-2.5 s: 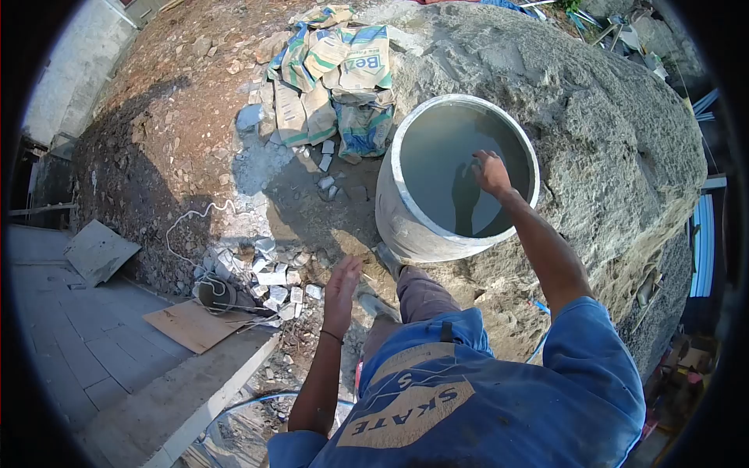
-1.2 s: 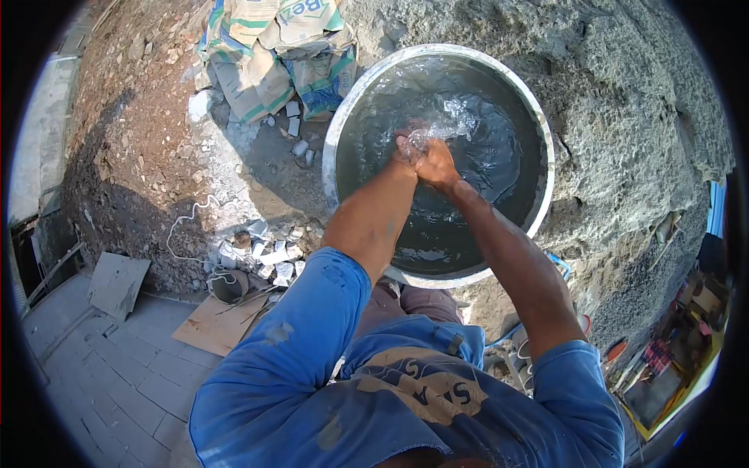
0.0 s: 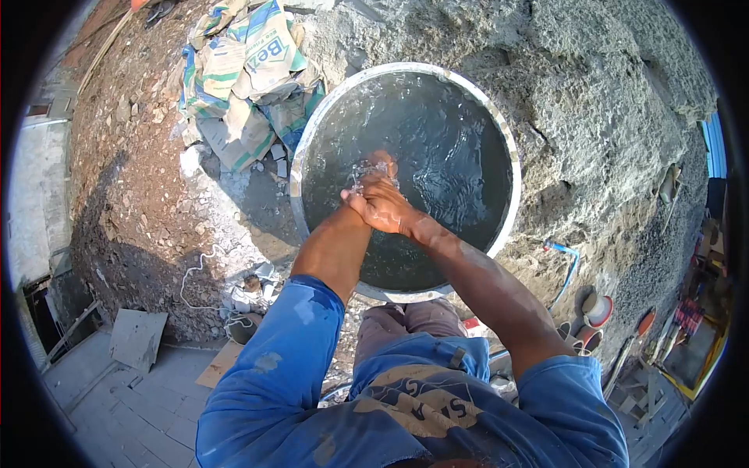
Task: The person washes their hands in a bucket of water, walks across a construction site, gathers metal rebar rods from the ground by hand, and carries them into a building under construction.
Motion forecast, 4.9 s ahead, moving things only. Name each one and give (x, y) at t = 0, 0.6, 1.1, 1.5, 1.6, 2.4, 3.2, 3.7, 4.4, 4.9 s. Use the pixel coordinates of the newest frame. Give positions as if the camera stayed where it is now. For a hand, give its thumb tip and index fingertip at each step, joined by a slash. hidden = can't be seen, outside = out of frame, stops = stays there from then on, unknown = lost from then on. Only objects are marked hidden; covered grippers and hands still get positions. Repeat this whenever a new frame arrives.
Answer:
left hand: (379, 182)/(372, 170) (446, 192)/(456, 202) (408, 180)/(408, 185) (487, 252)/(496, 252) (492, 260)/(517, 255) (465, 235)/(478, 213) (389, 149)/(416, 146) (396, 175)/(393, 160) (355, 161)/(381, 162) (393, 165)/(384, 161)
right hand: (347, 197)/(352, 200) (378, 163)/(378, 154) (402, 198)/(400, 196) (378, 171)/(379, 168) (375, 165)/(377, 162) (383, 119)/(379, 123) (362, 180)/(363, 167) (374, 167)/(371, 157) (350, 169)/(354, 166) (408, 157)/(399, 165)

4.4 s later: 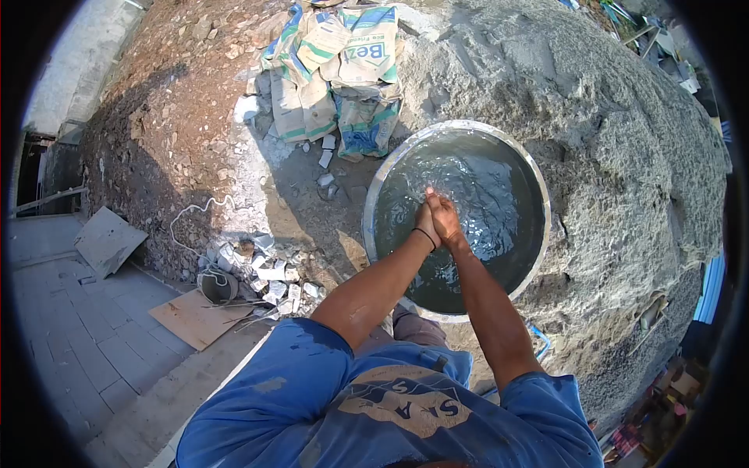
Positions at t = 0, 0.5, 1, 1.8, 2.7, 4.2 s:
left hand: (432, 188)/(449, 198) (459, 204)/(451, 198) (416, 223)/(414, 234) (355, 435)/(350, 436) (528, 389)/(530, 380) outside
right hand: (427, 192)/(424, 190) (466, 203)/(456, 206) (516, 271)/(519, 267) (353, 384)/(345, 373) (368, 408)/(360, 401) outside

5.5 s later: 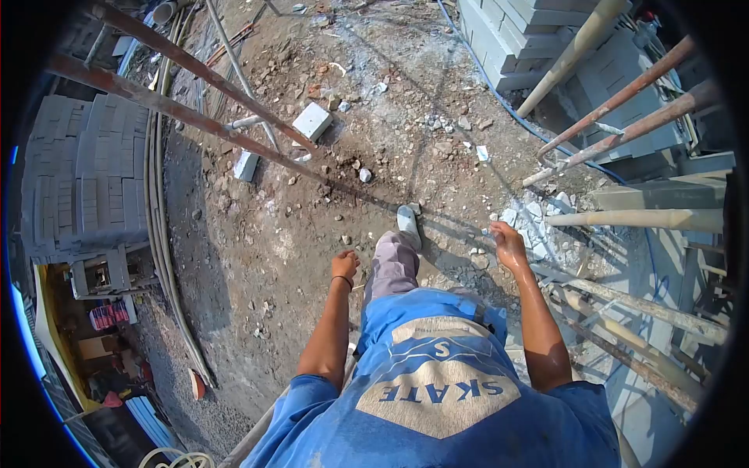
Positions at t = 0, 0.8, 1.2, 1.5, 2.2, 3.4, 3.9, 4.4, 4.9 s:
left hand: (352, 249)/(354, 246) (316, 60)/(320, 64) (302, 16)/(304, 21) outside outside outside outside outside outside
right hand: (497, 233)/(495, 227) outside outside outside outside outside outside outside outside

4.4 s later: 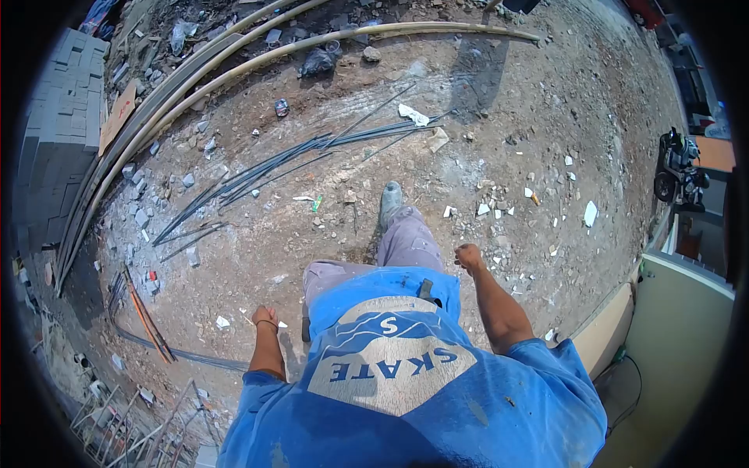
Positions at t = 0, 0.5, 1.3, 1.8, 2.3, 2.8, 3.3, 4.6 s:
bundle of straight steel rebar rods: (374, 132) (374, 132) (374, 132) (371, 135) (375, 135) (373, 138) (388, 144) (389, 153)
left hand: (265, 301)/(268, 301) (319, 269)/(320, 268) (373, 143)/(371, 142) (373, 139)/(371, 138) (377, 137)/(374, 136) (378, 140)/(375, 139) (381, 140)/(379, 140) (375, 145)/(374, 145)
right hand: (455, 245)/(454, 247) (451, 96)/(451, 99) (372, 120)/(371, 119) (371, 133)/(370, 121) (378, 124)/(376, 123) (375, 125)/(377, 124) (389, 133)/(386, 131) (393, 144)/(393, 141)

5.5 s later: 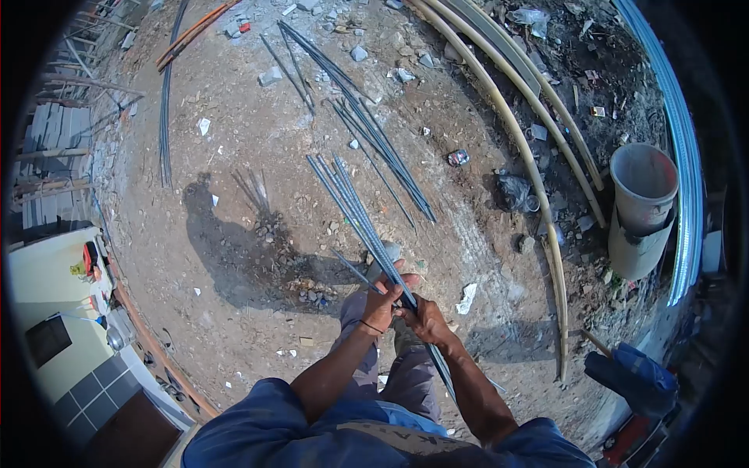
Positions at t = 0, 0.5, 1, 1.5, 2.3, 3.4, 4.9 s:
bundle of straight steel rebar rods: (387, 267) (280, 295) (199, 328) (139, 170) (273, 79) (271, 83) (258, 84)
bundle of short steel rebar rods: (394, 165) (394, 165) (394, 165) (394, 165) (392, 166) (373, 159) (390, 157)
left hand: (398, 285)/(395, 262) (267, 264)/(284, 283) (165, 342)/(210, 365) (129, 63)/(133, 86) (260, 76)/(262, 82) (254, 75)/(256, 82) (248, 80)/(252, 87)
right hand: (397, 310)/(407, 305) (372, 368)/(377, 330) (394, 285)/(397, 275) (275, 143)/(276, 139) (363, 134)/(379, 130) (358, 136)/(366, 128) (350, 123)/(356, 124)

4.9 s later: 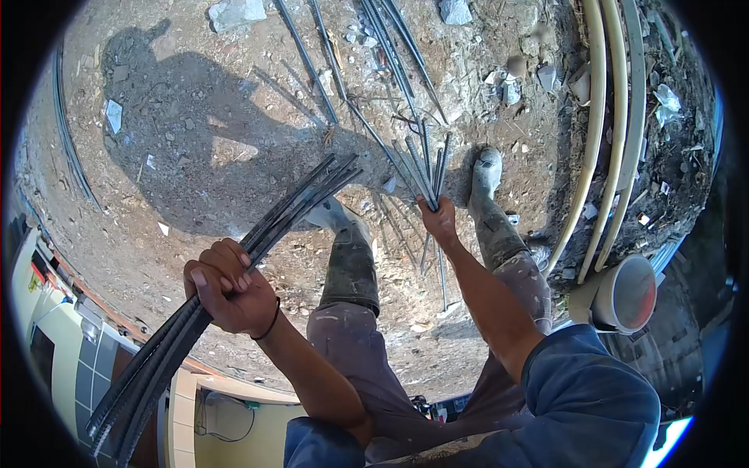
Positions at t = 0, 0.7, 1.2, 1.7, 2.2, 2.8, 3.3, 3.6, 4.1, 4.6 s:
bundle of straight steel rebar rods: (234, 264) (219, 316) (248, 310) (236, 291) (246, 281) (259, 271) (266, 279) (260, 280) (251, 281) (321, 351)
bundle of short steel rebar rods: (432, 195) (494, 251) (260, 261) (243, 264) (248, 265) (256, 258) (261, 263) (257, 263) (255, 260) (311, 304)
single thin rebar rod: (382, 144) (407, 185) stops
bent loop of tie wire: (408, 123) (408, 123) (408, 123) (408, 123) (408, 123) (446, 143) (449, 135) (441, 133) (500, 23) (500, 23)
left hand: (191, 269)/(221, 289) (196, 289)/(223, 290) (233, 371)/(194, 237) (225, 345)/(195, 279) (231, 302)/(210, 291) (232, 294)/(218, 293) (238, 304)/(224, 298) (236, 303)/(221, 297) (233, 293)/(216, 296) (319, 336)/(307, 346)
right hand: (415, 200)/(422, 202) (465, 237)/(461, 251) (272, 280)/(292, 269) (241, 304)/(222, 273) (394, 146)/(398, 118) (467, 147)/(460, 154) (473, 146)/(465, 154) (468, 145)/(462, 151) (495, 224)/(499, 208) (516, 324)/(540, 291)

